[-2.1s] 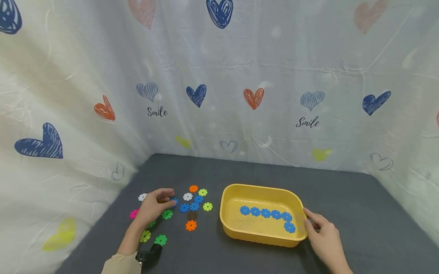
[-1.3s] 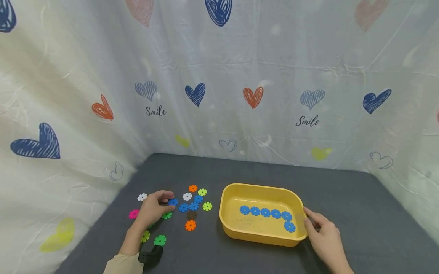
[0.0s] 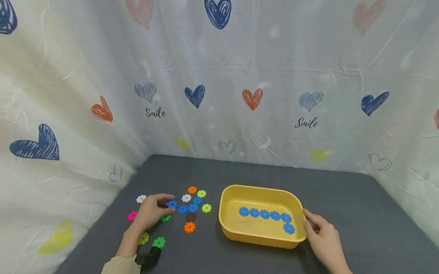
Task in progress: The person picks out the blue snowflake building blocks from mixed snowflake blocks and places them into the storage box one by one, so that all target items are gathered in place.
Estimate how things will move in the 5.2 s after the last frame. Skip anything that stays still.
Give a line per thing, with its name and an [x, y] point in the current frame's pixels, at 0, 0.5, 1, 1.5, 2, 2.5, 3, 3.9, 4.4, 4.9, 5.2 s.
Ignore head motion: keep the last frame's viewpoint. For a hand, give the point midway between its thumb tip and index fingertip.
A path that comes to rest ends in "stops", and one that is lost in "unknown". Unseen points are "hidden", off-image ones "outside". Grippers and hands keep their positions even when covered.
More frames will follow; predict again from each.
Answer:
blue snowflake block: [172, 205] [172, 205] [172, 205] [172, 205] [172, 205] [172, 205] [173, 205] [178, 197] [188, 199] [193, 199] [199, 200]
left hand: [173, 205] [173, 205] [173, 205] [173, 205] [173, 205] [173, 206] [173, 206] [179, 199] [189, 200] [194, 201] [200, 201]

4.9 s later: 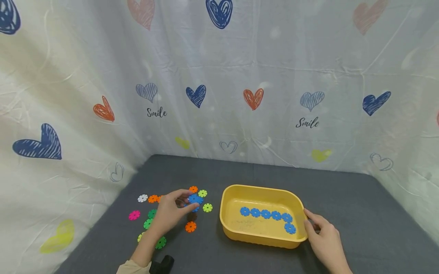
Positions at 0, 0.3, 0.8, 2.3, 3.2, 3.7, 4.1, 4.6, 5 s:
blue snowflake block: [194, 199] [200, 200] [205, 201] [241, 210] [267, 220] [272, 226] [276, 229] [280, 228] [279, 226]
left hand: [195, 200] [201, 201] [207, 203] [242, 213] [269, 223] [275, 229] stops

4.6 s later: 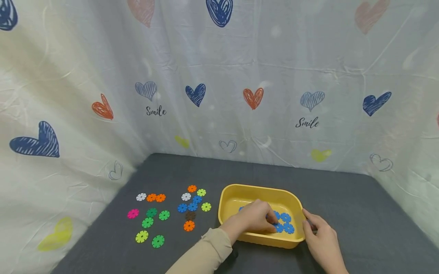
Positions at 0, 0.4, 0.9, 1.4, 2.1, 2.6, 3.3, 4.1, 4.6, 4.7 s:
left hand: [276, 229] [276, 227] [276, 228] [276, 227] [276, 224] [266, 212] [212, 202] [183, 202] [183, 207] [183, 207]

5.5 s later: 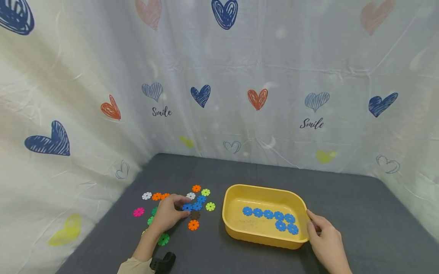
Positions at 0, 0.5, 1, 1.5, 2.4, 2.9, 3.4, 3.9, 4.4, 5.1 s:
blue snowflake block: [187, 207] [187, 207] [187, 207] [187, 207] [187, 209] [187, 209] [187, 209] [188, 205] [190, 202] [193, 201]

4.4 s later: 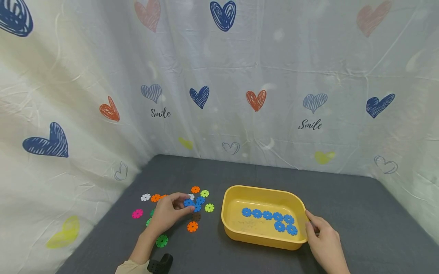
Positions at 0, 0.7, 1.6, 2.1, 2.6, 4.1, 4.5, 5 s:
blue snowflake block: [189, 203] [192, 202] [198, 202] [202, 201] [207, 201] [253, 205] [261, 216] [264, 221]
left hand: [191, 204] [195, 203] [200, 202] [204, 201] [210, 202] [257, 208] [263, 218] [267, 223]

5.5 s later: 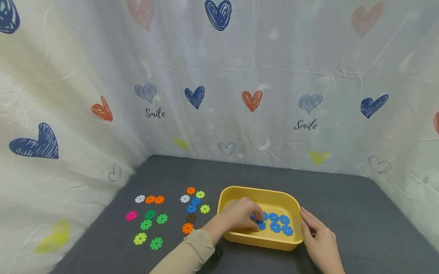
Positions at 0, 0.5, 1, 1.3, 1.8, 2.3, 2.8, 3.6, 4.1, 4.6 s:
left hand: [261, 226] [264, 227] [264, 225] [264, 217] [235, 201] [204, 199] [195, 203] [192, 206] [191, 209] [193, 211]

